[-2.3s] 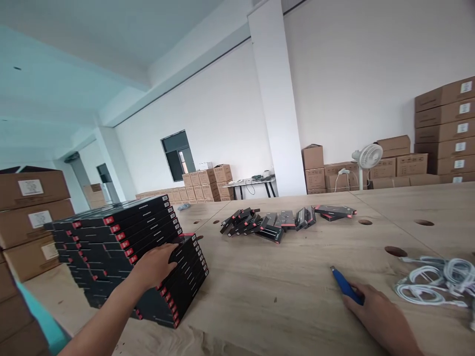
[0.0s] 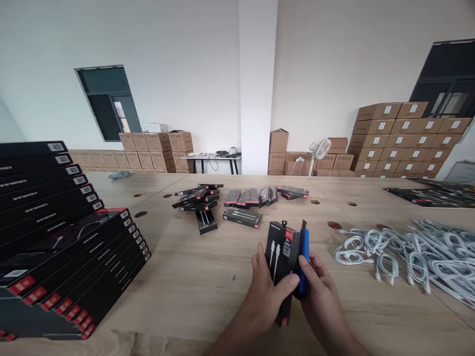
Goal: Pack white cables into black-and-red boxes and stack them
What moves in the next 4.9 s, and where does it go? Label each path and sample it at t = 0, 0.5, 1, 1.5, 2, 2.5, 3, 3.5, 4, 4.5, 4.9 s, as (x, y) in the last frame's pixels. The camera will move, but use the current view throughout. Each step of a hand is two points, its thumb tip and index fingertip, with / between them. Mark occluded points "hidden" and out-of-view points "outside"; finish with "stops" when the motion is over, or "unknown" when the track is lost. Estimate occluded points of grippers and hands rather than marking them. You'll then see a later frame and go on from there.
blue utility knife: (303, 259) (284, 263) (275, 277) (274, 277) (285, 265) (275, 277) (275, 277) (275, 278) (282, 271) (278, 273) (273, 268)
black-and-red cable box: (281, 267) (249, 252) (244, 249) (243, 249) (258, 260) (245, 251) (246, 252) (246, 252) (259, 264) (268, 275) (242, 247)
left hand: (293, 277)/(264, 242) (239, 240)/(256, 238) (232, 234)/(254, 236) (231, 234)/(254, 235) (245, 238)/(265, 250) (230, 233)/(256, 245) (231, 233)/(257, 248) (230, 234)/(256, 248) (245, 237)/(266, 262) (256, 245)/(277, 272) (228, 234)/(254, 240)
right hand: (300, 255)/(296, 250) (284, 270)/(279, 254) (280, 286)/(269, 272) (280, 287)/(269, 272) (285, 271)/(280, 258) (280, 285)/(270, 272) (279, 286)/(270, 274) (280, 286)/(270, 272) (284, 276)/(279, 262) (286, 279)/(277, 264) (278, 279)/(274, 265)

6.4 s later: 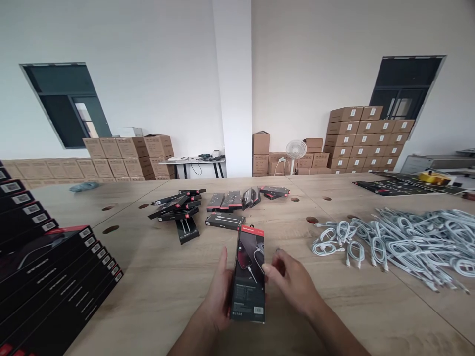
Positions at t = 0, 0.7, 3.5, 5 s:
blue utility knife: (290, 264) (304, 272) stops
black-and-red cable box: (249, 274) (267, 300) (222, 252) (221, 274)
left hand: (228, 246)/(259, 270) (257, 321)/(278, 297) (230, 237)/(231, 234) (247, 294)/(264, 266)
right hand: (265, 263)/(274, 272) (304, 240)/(316, 254) unknown

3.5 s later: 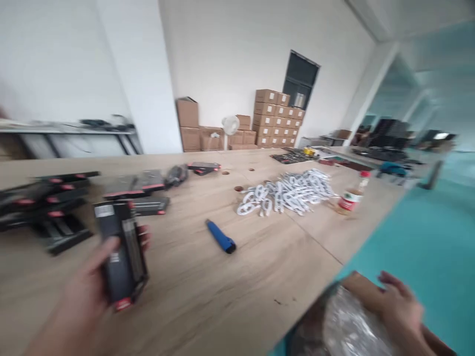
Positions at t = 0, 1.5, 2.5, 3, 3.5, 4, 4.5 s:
black-and-red cable box: (122, 254) (125, 280) (118, 278) (157, 244) (114, 276) (85, 304) (77, 328)
black inner box tray: hidden hidden hidden hidden hidden (182, 242) (177, 258)
left hand: (133, 232)/(141, 228) (168, 284)/(186, 249) (171, 271)/(182, 242) unknown

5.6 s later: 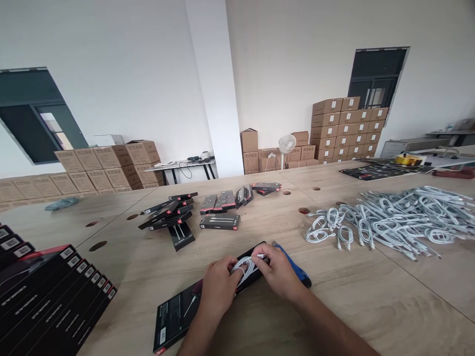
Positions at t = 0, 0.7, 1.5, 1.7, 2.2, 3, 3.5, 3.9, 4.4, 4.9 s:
black-and-red cable box: (189, 309) (189, 308) (194, 291) (198, 290) (201, 296) (210, 283) (231, 273) (232, 270) (232, 274) (244, 268)
black inner box tray: (252, 268) (252, 269) (252, 263) (260, 261) (257, 260) hidden hidden hidden hidden hidden
left hand: (242, 264)/(240, 274) (239, 266)/(244, 255) (233, 286)/(239, 253) (237, 283)/(247, 252) (238, 282)/(243, 252) (242, 271)/(236, 236) (253, 280)/(253, 247) (251, 267)/(240, 255) (240, 259)/(221, 241) (223, 254)/(225, 242)
right hand: (254, 257)/(252, 262) (256, 254)/(256, 260) (259, 255)/(257, 255) (251, 270)/(254, 268) (252, 263)/(257, 265) (251, 254)/(244, 245) (256, 254)/(255, 260) (260, 247)/(259, 248) (245, 280)/(249, 265) (256, 268)/(252, 248)

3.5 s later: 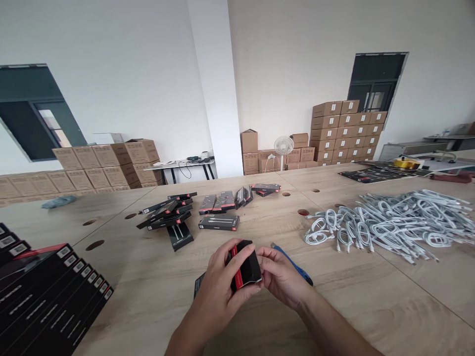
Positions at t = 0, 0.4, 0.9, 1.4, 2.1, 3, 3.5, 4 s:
black-and-red cable box: (230, 274) (232, 271) (231, 275) (244, 269) (247, 280) (244, 288) (254, 264) (171, 240)
left hand: (252, 281)/(252, 248) (250, 268)/(239, 256) (240, 261)/(221, 242) (222, 254)/(225, 243) (229, 263)/(232, 258) (224, 272)/(237, 271) (257, 296)/(239, 243) (165, 276)/(160, 226)
right hand: (256, 256)/(255, 261) (260, 248)/(259, 249) (244, 282)/(248, 266) (255, 270)/(252, 249) (260, 259)/(256, 254) (262, 270)/(252, 272) (266, 250)/(263, 244) unknown

